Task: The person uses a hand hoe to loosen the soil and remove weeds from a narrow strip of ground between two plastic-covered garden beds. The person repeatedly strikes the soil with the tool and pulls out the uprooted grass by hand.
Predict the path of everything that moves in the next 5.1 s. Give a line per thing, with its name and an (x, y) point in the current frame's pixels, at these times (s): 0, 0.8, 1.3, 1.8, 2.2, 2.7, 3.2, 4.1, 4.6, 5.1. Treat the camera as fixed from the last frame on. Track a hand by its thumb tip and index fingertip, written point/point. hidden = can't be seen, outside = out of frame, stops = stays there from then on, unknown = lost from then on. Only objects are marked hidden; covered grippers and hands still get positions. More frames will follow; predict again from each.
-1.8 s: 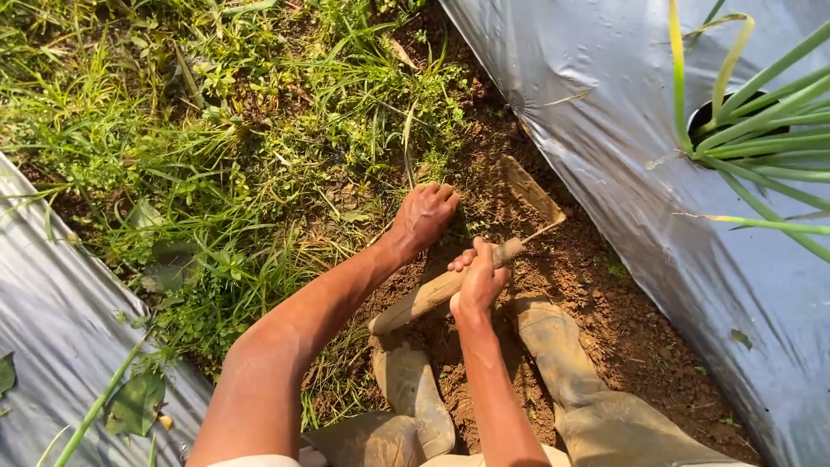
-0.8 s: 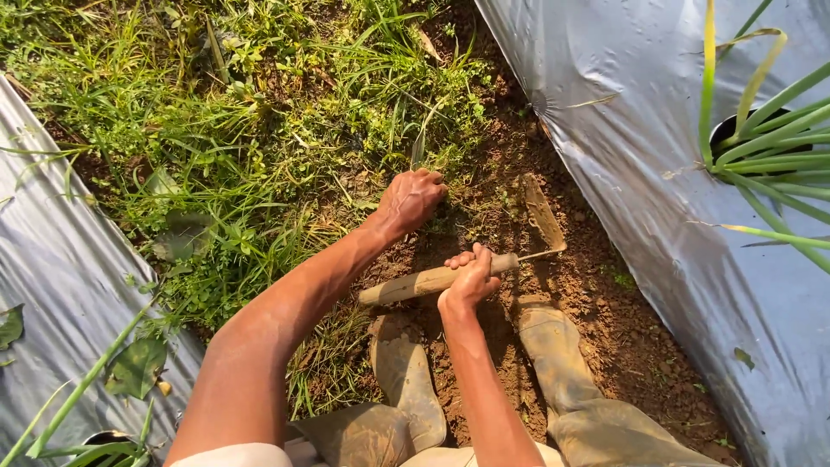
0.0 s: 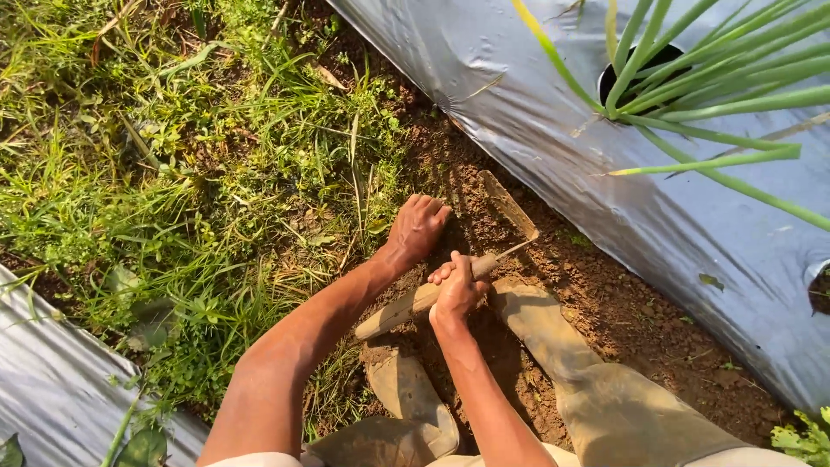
wooden-handled hand hoe: (477, 269) (451, 258) (447, 235) (460, 216) (446, 230) (456, 224) (467, 214) (469, 200) (464, 203) (456, 210)
left hand: (447, 217)/(442, 217) (406, 215)/(404, 224) (385, 206)/(406, 182) (417, 204)/(393, 140) (407, 195)/(401, 178) (377, 187)/(384, 187) (377, 203)/(370, 194) (376, 195)/(374, 197) (374, 193)/(385, 212) (376, 219)/(381, 217)
right hand: (452, 255)/(461, 265) (432, 244)/(437, 258) (428, 226)/(429, 233) (438, 223)/(442, 234) (427, 245)/(443, 252) (438, 243)/(450, 253) (438, 235)/(450, 241) (448, 201)/(449, 208) (445, 205)/(446, 216) (436, 209)/(442, 220)

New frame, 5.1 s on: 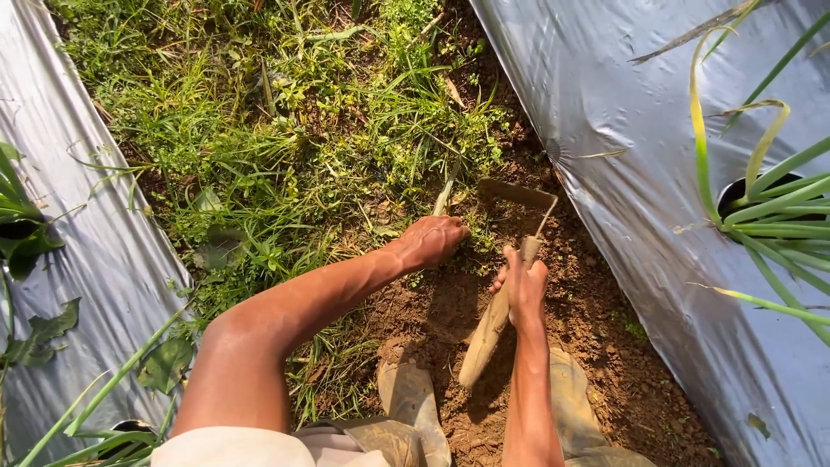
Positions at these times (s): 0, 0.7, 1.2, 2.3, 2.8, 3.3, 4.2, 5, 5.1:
wooden-handled hand hoe: (527, 254) (539, 261) (531, 279) (532, 276) (521, 270) (524, 279) (480, 273) (500, 281) (520, 283)
clump of uprooted weeds: hidden hidden hidden hidden hidden hidden (447, 266) (452, 253) (455, 252)
left hand: (448, 233)/(452, 233) (469, 255)/(464, 233) (476, 229)/(476, 198) (470, 229)/(472, 199) (469, 248)/(459, 235) (453, 264)/(461, 252) (448, 260)/(453, 254) (433, 257)/(435, 246) (431, 254)/(435, 244)
right hand: (508, 246)/(508, 258) (521, 253)/(524, 266) (516, 276)/(512, 283) (517, 269)/(514, 278) (506, 257)/(501, 269) (511, 263)/(506, 274) (465, 257)/(471, 267) (485, 266)/(489, 277) (504, 267)/(506, 278)

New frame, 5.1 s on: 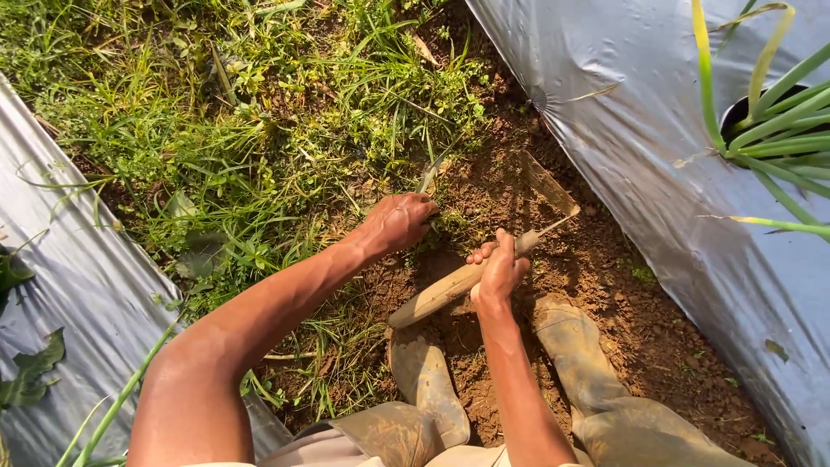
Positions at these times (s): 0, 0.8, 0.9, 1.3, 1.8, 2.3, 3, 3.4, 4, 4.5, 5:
wooden-handled hand hoe: (517, 246) (471, 268) (486, 263) (486, 267) (441, 276) (466, 247) (489, 243) (499, 228) (503, 227) (502, 228) (490, 231)
clump of uprooted weeds: (446, 223) (397, 251) (397, 251) (397, 251) (397, 251) (397, 251) (397, 251) (424, 241) (432, 232) (428, 235) (411, 244)
left hand: (422, 230)/(425, 219) (416, 225)/(425, 206) (420, 230)/(423, 207) (440, 236)/(440, 190) (439, 237)/(438, 182) (442, 199)/(436, 182) (426, 206)/(422, 203) (428, 233)/(426, 218) (434, 224)/(423, 191) (418, 221)/(405, 201) (411, 201)/(413, 211)
right hand: (499, 232)/(503, 244) (451, 255)/(456, 265) (461, 253)/(470, 265) (466, 254)/(465, 263) (419, 270)/(433, 279) (438, 245)/(445, 258) (472, 252)/(477, 256) (482, 222)/(478, 231) (484, 224)/(483, 234) (484, 225)/(484, 235) (469, 229)/(472, 242)

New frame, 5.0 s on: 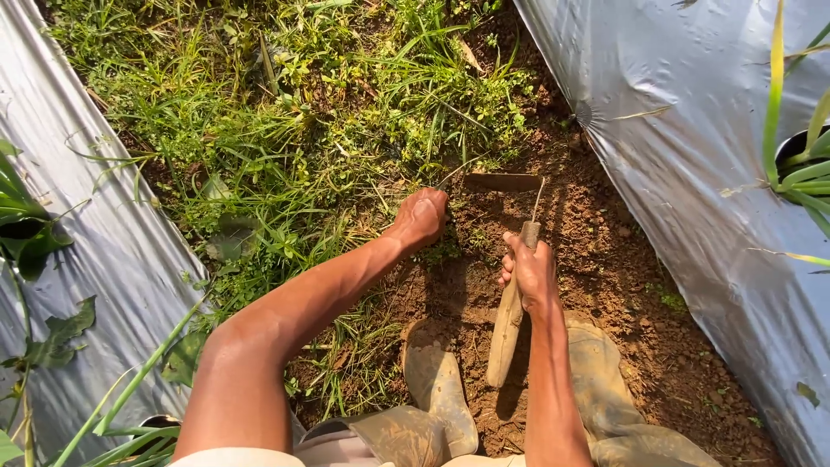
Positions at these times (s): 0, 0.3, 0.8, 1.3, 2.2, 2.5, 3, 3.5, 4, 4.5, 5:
wooden-handled hand hoe: (528, 239) (510, 237) (507, 244) (508, 245) (534, 241) (521, 244) (546, 243) (531, 234) (519, 255) (515, 282) (514, 272)
clump of uprooted weeds: (444, 244) (446, 241) (446, 239) (445, 241) (449, 251) (451, 253) (464, 273) (479, 246) (489, 234) (490, 244) (483, 247)
left hand: (445, 201)/(445, 212) (439, 203)/(441, 219) (442, 204)/(443, 220) (441, 207)/(441, 223) (450, 221)/(449, 237) (452, 223)/(450, 239) (469, 247)/(468, 249) (470, 263)/(475, 216) (487, 226)/(476, 232) (483, 229)/(479, 234) (499, 241)/(438, 227)
right hand: (507, 235)/(508, 248) (493, 232)/(489, 243) (488, 245)/(485, 254) (490, 244)/(488, 254) (516, 232)/(514, 251) (500, 237)/(499, 254) (523, 234)/(523, 248) (512, 223)/(507, 235) (508, 232)/(509, 253) (497, 270)/(495, 286) (504, 259)/(513, 267)

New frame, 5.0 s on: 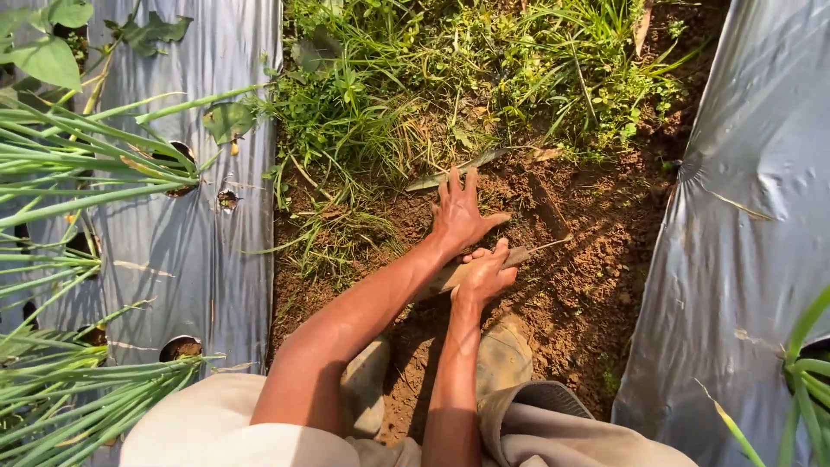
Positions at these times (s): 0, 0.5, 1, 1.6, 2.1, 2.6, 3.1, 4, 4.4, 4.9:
wooden-handled hand hoe: (508, 258) (472, 263) (358, 257) (374, 252) (327, 269) (357, 262) (382, 259) (457, 249) (490, 255) (496, 260)
long pale dry leaf: (454, 171) (450, 173) (446, 184) (446, 184) (446, 184) (446, 184) (446, 184) (446, 184) (479, 165) (428, 203)
clump of uprooted weeds: (493, 214) (484, 231) (347, 218) (349, 255) stops
left hand: (510, 220)/(472, 170) (480, 209)/(459, 188) (323, 210)/(302, 186) (294, 243)/(286, 232) (301, 231)/(310, 224) (305, 235)/(311, 223) (306, 238)/(309, 226) (364, 205)/(373, 192) (465, 190)/(473, 159) (414, 216)/(418, 210)
right hand: (507, 240)/(512, 255) (464, 251)/(468, 262) (341, 247)/(344, 252) (356, 258)/(370, 262) (301, 286)/(318, 278) (336, 289)/(355, 266) (368, 274)/(390, 246) (441, 236)/(437, 249) (476, 239)/(468, 246) (482, 243)/(481, 250)

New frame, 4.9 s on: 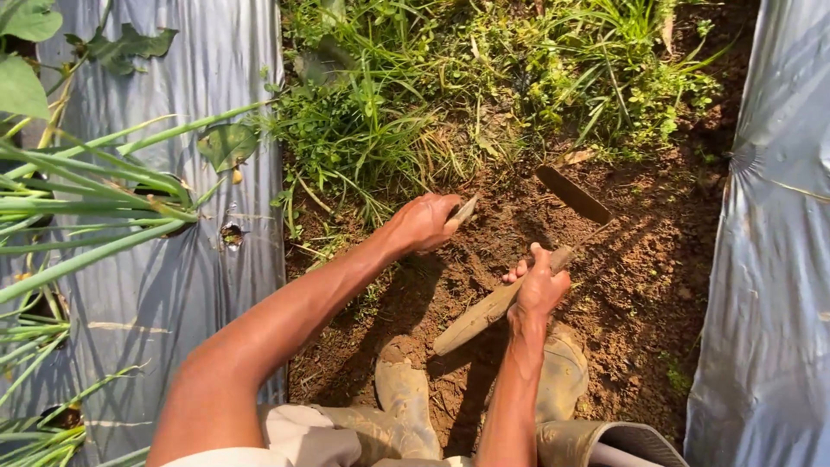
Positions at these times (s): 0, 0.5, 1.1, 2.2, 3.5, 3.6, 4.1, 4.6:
wooden-handled hand hoe: (552, 263) (467, 253) (465, 264) (458, 271) (494, 173) (489, 172) (450, 194) (441, 196)
long pale dry leaf: (464, 210) (339, 273) (327, 297) stops
left hand: (454, 224)/(456, 218) (308, 252)/(312, 259) (368, 221)/(362, 198) (342, 210)/(358, 204) (404, 135)/(411, 139) (398, 124)/(402, 132) (383, 120)/(388, 101) (341, 119)/(357, 108)
right hand: (537, 247)/(533, 254) (448, 253)/(464, 255) (433, 259)/(447, 268) (436, 257)/(440, 262) (484, 159)/(473, 164) (482, 163)/(473, 166) (448, 178)/(445, 184) (431, 183)/(429, 192)

